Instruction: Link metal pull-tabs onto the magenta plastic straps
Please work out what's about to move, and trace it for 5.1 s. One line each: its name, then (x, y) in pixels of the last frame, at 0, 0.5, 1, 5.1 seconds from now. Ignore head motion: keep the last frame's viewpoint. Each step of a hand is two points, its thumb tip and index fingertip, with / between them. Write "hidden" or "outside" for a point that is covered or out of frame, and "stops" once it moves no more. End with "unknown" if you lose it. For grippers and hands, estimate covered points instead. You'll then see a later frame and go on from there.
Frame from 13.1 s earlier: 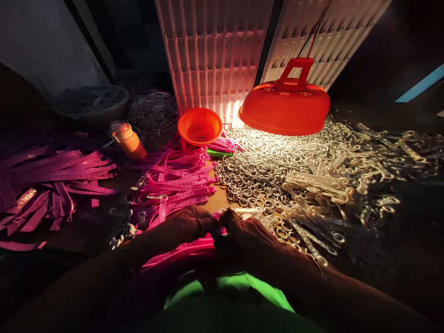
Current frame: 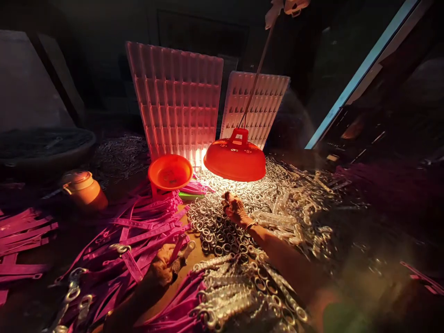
right hand: (225, 203)/(221, 201) (224, 191)/(225, 192) (197, 241)/(193, 238) outside

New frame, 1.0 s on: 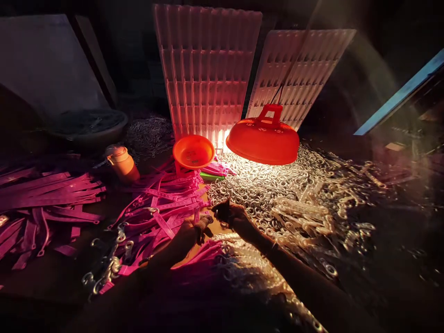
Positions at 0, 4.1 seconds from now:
left hand: (212, 219)/(212, 227) (212, 289)/(207, 322)
right hand: (218, 214)/(214, 211) (223, 310)/(214, 297)

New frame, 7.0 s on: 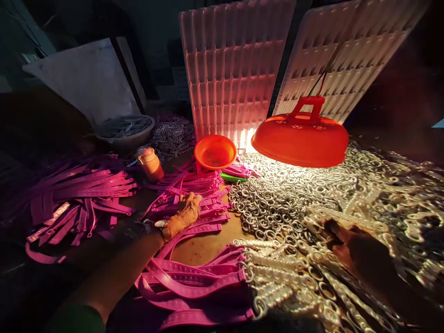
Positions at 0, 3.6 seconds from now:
left hand: (198, 206)/(200, 199) (238, 231)/(235, 232)
right hand: (330, 236)/(320, 225) (242, 224)/(243, 223)

